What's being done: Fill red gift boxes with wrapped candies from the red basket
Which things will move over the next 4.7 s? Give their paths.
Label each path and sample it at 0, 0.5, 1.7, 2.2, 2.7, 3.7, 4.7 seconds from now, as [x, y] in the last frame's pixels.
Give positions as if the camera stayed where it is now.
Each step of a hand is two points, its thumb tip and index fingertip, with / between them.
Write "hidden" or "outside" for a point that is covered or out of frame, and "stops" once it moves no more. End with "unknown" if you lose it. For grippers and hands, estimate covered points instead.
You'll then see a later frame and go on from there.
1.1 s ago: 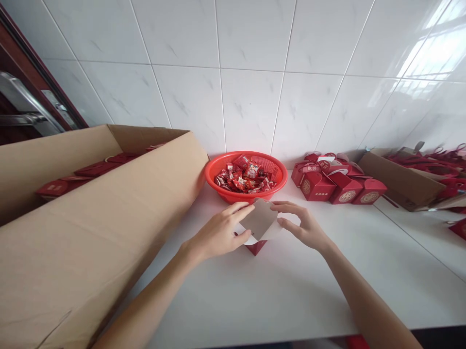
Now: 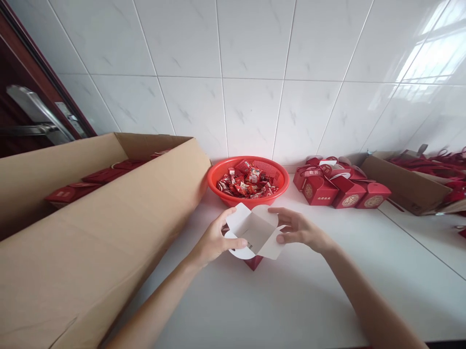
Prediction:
left hand: [249, 242]/[239, 207] [250, 240]/[235, 209] [232, 180]/[234, 179] [238, 181]/[237, 180] [244, 172]/[247, 169] [257, 166]/[260, 163] [234, 185]/[240, 183]
right hand: [277, 239]/[266, 212] [273, 233]/[264, 209] [288, 203]/[279, 205] [281, 209]/[276, 211] [279, 210]/[275, 211] [259, 172]/[266, 176] [270, 163]/[272, 164]

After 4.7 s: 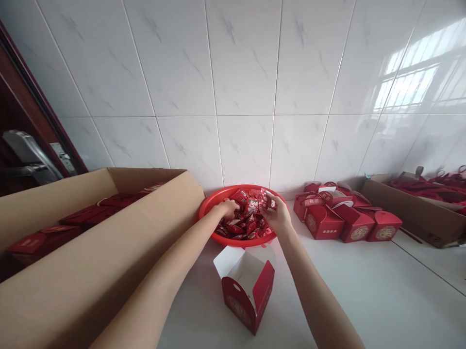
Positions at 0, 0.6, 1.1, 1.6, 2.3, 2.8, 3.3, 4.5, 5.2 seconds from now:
left hand: [231, 218]/[237, 215] [235, 216]/[238, 216] [233, 221]/[232, 219] [240, 197]/[238, 198] [240, 219]/[244, 213] [245, 191]/[243, 197] [253, 193]/[249, 185] [260, 203]/[259, 191] [255, 195]/[258, 189]

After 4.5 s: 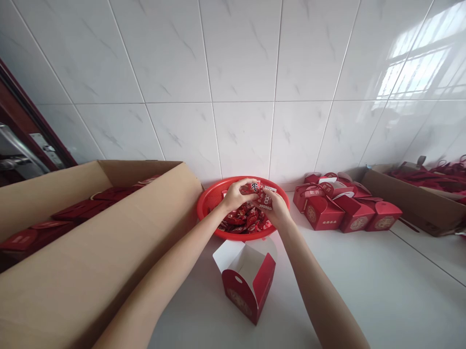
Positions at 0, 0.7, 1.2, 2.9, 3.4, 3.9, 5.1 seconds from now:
bunch of red wrapped candies: [264, 196] [264, 197] [263, 196] [265, 194] [266, 194] [272, 191] [266, 190]
left hand: [259, 195]/[258, 183] [254, 187]/[258, 181] [256, 188]/[256, 188] [252, 223]/[256, 207] [256, 219]/[255, 210] unknown
right hand: [262, 188]/[262, 188] [262, 189]/[262, 190] [256, 190]/[257, 193] [266, 187]/[267, 189] [266, 188]/[267, 189] [274, 188]/[276, 188] [271, 187]/[271, 187]

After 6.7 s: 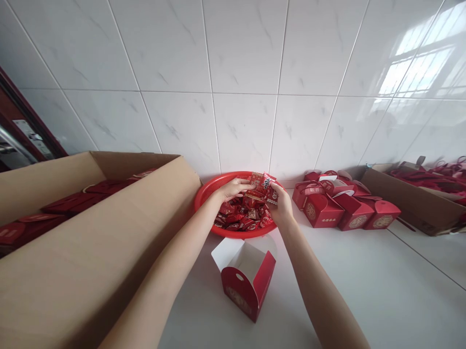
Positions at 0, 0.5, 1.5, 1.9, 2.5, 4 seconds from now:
bunch of red wrapped candies: [266, 187] [264, 186] [262, 186] [262, 185] [263, 187] [275, 188]
left hand: [258, 187]/[258, 184] [258, 181]/[258, 180] [256, 182]/[254, 180] [255, 181]/[253, 179] [259, 187]/[259, 182] [255, 204]/[258, 201]

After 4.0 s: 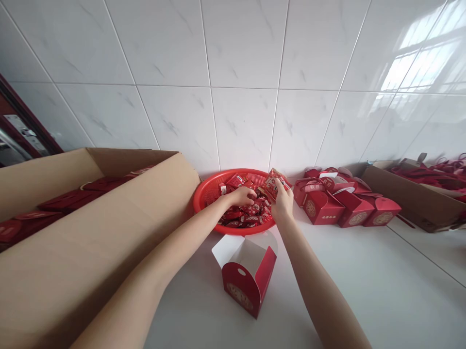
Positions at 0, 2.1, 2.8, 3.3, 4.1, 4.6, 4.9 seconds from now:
bunch of red wrapped candies: [275, 185] [277, 185] [277, 186] [272, 185] [274, 187] [273, 187] [283, 198]
small red wrapped candy: hidden hidden hidden hidden hidden [224, 187] [230, 198]
right hand: [276, 178]/[279, 182] [280, 180]/[283, 180] [279, 180]/[282, 181] [270, 179]/[273, 180] [270, 179]/[273, 181] [269, 176]/[269, 178] [278, 185]/[277, 185]

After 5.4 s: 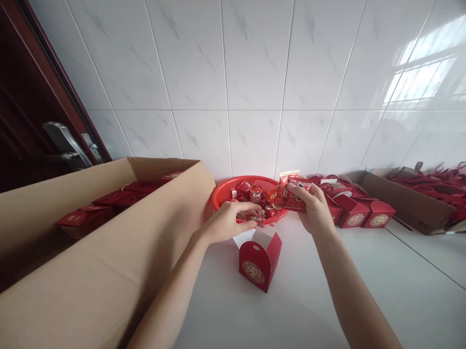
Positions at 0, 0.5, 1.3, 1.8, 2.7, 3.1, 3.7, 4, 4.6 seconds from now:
red gift box with white interior: [259, 258] [259, 258] [259, 259] [261, 263] [260, 262] [259, 262] [260, 265] [265, 268] [269, 270]
bunch of red wrapped candies: [292, 192] [280, 198] [260, 206] [262, 242] [258, 257] [258, 257] [258, 257] [258, 257] hidden
small red wrapped candy: [256, 216] [257, 234] [258, 264] hidden hidden hidden hidden hidden hidden
left hand: [258, 223]/[262, 207] [253, 234]/[242, 244] [246, 265]/[248, 233] [244, 268]/[249, 231] [244, 268]/[250, 232] [247, 251]/[249, 229] [250, 243]/[247, 238] [252, 249]/[247, 241] [268, 281]/[272, 259]
right hand: [287, 183]/[289, 185] [273, 196]/[271, 194] [259, 205]/[257, 203] [260, 237]/[256, 235] [258, 226]/[253, 228] [274, 213]/[271, 213] [275, 256]/[275, 256] [284, 258]/[283, 258] [280, 257]/[279, 235]

